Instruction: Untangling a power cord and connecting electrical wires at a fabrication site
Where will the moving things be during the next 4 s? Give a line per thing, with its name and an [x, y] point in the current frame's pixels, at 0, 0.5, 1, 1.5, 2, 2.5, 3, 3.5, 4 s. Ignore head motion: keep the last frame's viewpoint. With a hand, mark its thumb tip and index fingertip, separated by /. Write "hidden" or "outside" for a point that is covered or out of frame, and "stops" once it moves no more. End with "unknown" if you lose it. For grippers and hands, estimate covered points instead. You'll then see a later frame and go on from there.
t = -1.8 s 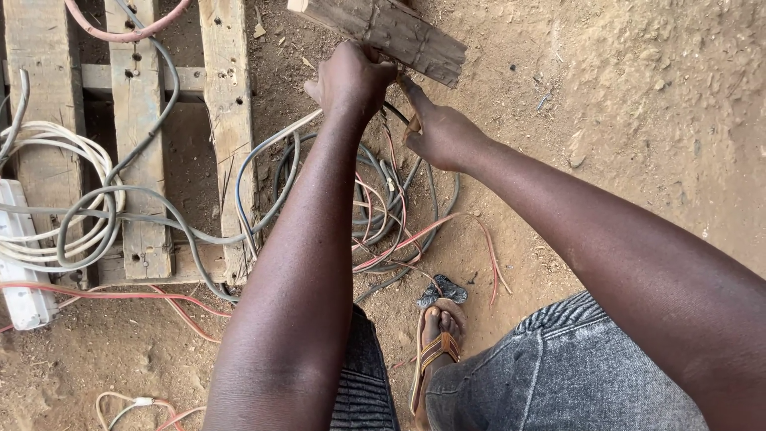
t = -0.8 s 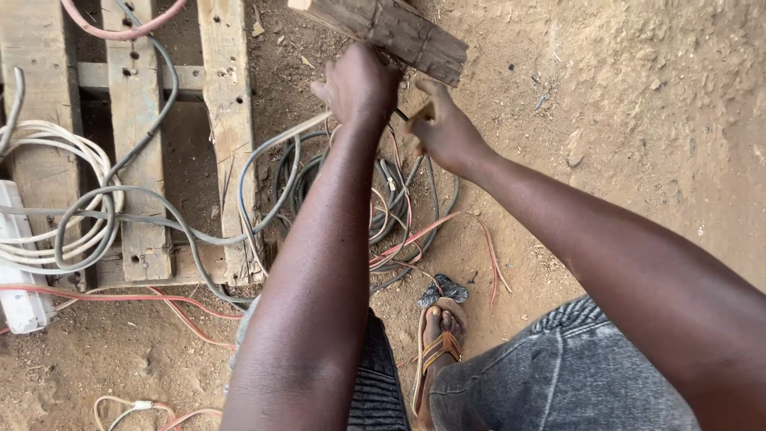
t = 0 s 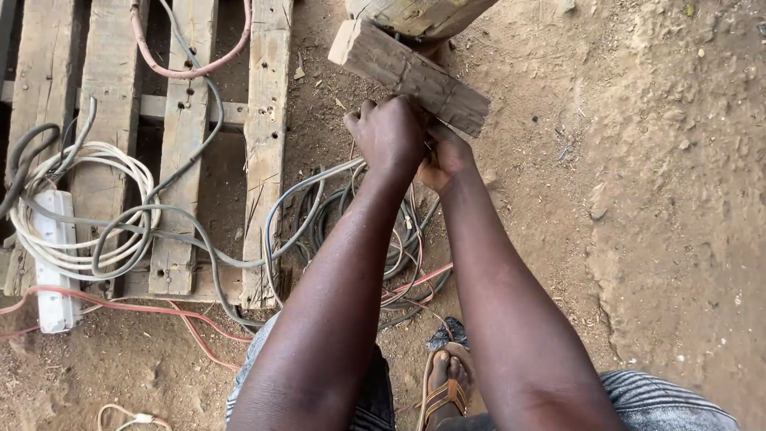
left hand: [411, 115]/[414, 112] [415, 119]/[412, 119] [421, 130]/[415, 119] [420, 127]/[417, 123] [421, 136]/[419, 129] [418, 131]/[419, 131] [422, 122]/[419, 120] [418, 125]/[419, 128] [413, 119]/[420, 121]
right hand: [423, 116]/[422, 114] [420, 126]/[425, 119] [426, 129]/[428, 120] [433, 127]/[431, 128] [428, 117]/[428, 120] [426, 127]/[424, 121] [423, 125]/[428, 119] [427, 145]/[427, 126] [433, 133]/[442, 132]

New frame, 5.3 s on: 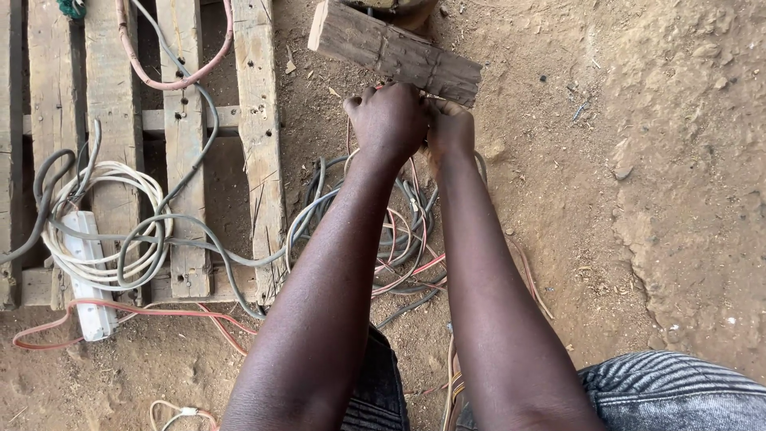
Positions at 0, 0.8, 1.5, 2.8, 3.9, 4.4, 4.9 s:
thin grey-white power cable: [306, 211] [295, 198] [303, 207] [305, 206] [310, 206] [305, 206] [302, 206]
left hand: [419, 103]/[413, 112] [413, 103]/[404, 106] [409, 118]/[408, 116] [406, 97]/[402, 97] [416, 102]/[413, 101] [419, 103]/[417, 100] [406, 119]/[400, 122]
right hand: [425, 107]/[421, 101] [422, 99]/[418, 104] [414, 92]/[415, 95] [431, 103]/[422, 89] [417, 99]/[406, 98] [419, 114]/[416, 101] [423, 103]/[417, 102]

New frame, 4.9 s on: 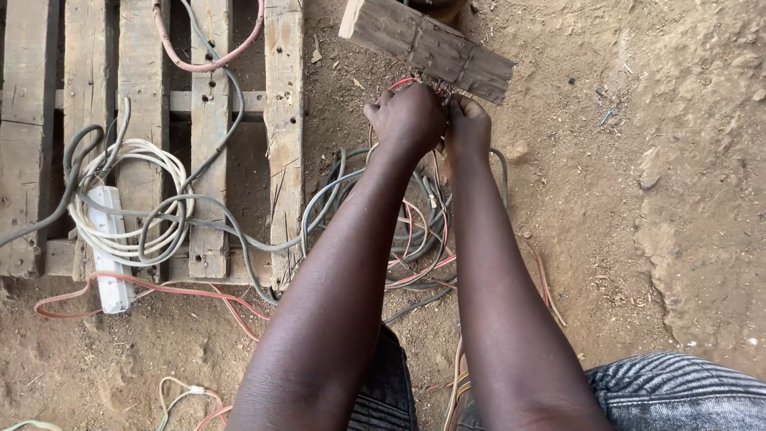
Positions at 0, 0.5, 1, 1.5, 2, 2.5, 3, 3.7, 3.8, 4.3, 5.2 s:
white power strip with cord: [119, 219] [119, 219] [119, 219] [119, 219] [119, 219] [119, 219] [119, 219] [119, 219] [119, 219] [119, 219] [42, 348]
thin grey-white power cable: [321, 195] [323, 192] [322, 196] [324, 203] [327, 209] [278, 330] stops
left hand: [434, 112]/[427, 116] [432, 103]/[434, 108] [430, 107]/[430, 111] [410, 99]/[408, 99] [393, 84]/[392, 93] [284, 100]/[322, 100] outside outside outside [44, 297]/[50, 279] outside
right hand: [452, 98]/[446, 97] [452, 90]/[451, 90] [439, 86]/[446, 88] [444, 88]/[444, 91] [450, 88]/[453, 89] [454, 108]/[459, 127] outside outside outside [17, 342]/[37, 323] outside

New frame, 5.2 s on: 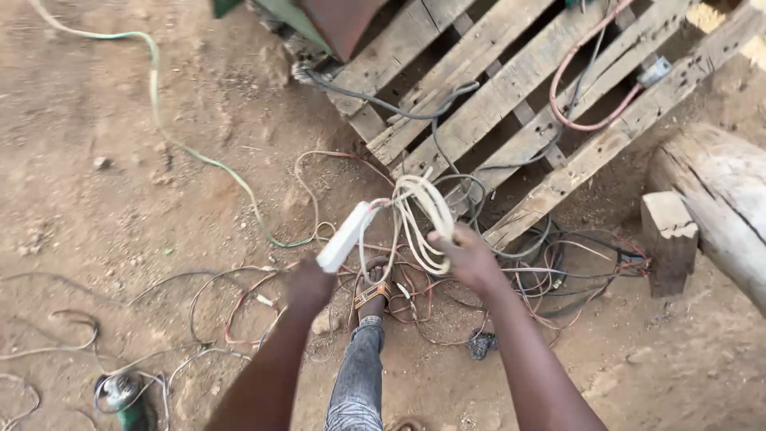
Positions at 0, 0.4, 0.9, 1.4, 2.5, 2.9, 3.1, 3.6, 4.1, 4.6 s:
white power strip with cord: [395, 225] [407, 234] [425, 425] outside outside outside outside outside outside outside
left hand: [334, 278]/[312, 262] [231, 278]/[207, 276] outside outside unknown
right hand: [429, 242]/[431, 240] [553, 288]/[531, 314] outside outside outside outside outside outside outside outside

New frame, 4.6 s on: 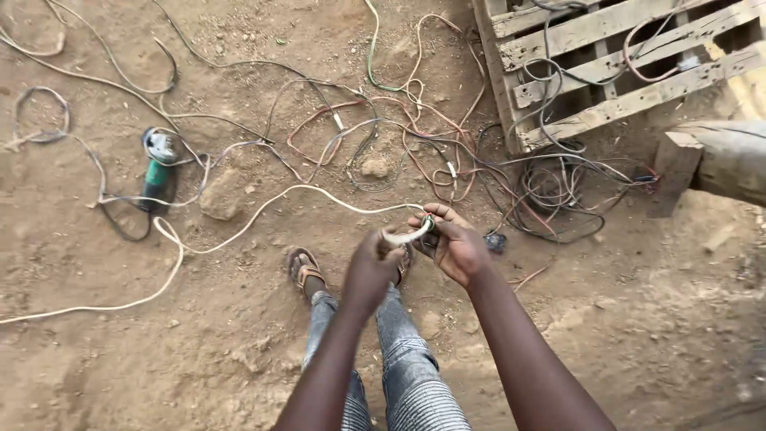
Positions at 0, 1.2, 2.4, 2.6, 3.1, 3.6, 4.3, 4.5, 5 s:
white power strip with cord: [227, 242] [334, 232] [373, 230] [382, 229] [373, 219] [344, 220] [338, 217] [346, 217] [352, 219]
left hand: [403, 253]/[396, 232] [491, 151]/[488, 168] [528, 165]/[528, 169] [525, 161]/[519, 169] [520, 177]/[516, 176] [515, 182]/[516, 181] [509, 194]/[503, 197] [487, 177]/[489, 179] [484, 182]/[486, 180]
right hand: [434, 220]/[427, 207] [545, 161]/[537, 159] [539, 168]/[553, 159] [555, 171]/[579, 161] [531, 176]/[531, 174] [511, 182]/[506, 188] [568, 191]/[567, 186] [581, 187]/[581, 184] [513, 185]/[508, 181]

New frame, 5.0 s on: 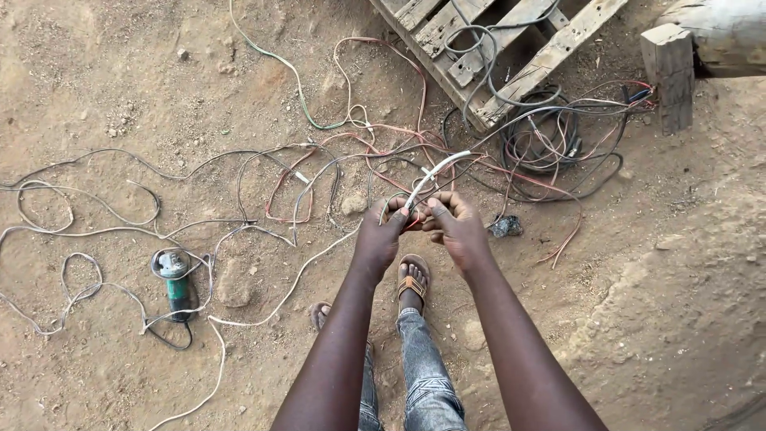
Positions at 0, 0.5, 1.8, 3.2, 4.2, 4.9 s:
white power strip with cord: [273, 311] [278, 305] [346, 258] [519, 174] [609, 138] [612, 135]
left hand: [406, 209]/[409, 204] [417, 214]/[416, 209] [492, 178]/[488, 168] [625, 127]/[625, 132] [639, 83]/[643, 90] [647, 93]/[646, 96]
right hand: [431, 203]/[429, 199] [428, 215]/[429, 214] [538, 180]/[539, 180] [622, 138]/[623, 136] [646, 96]/[646, 96] [652, 92]/[651, 91]

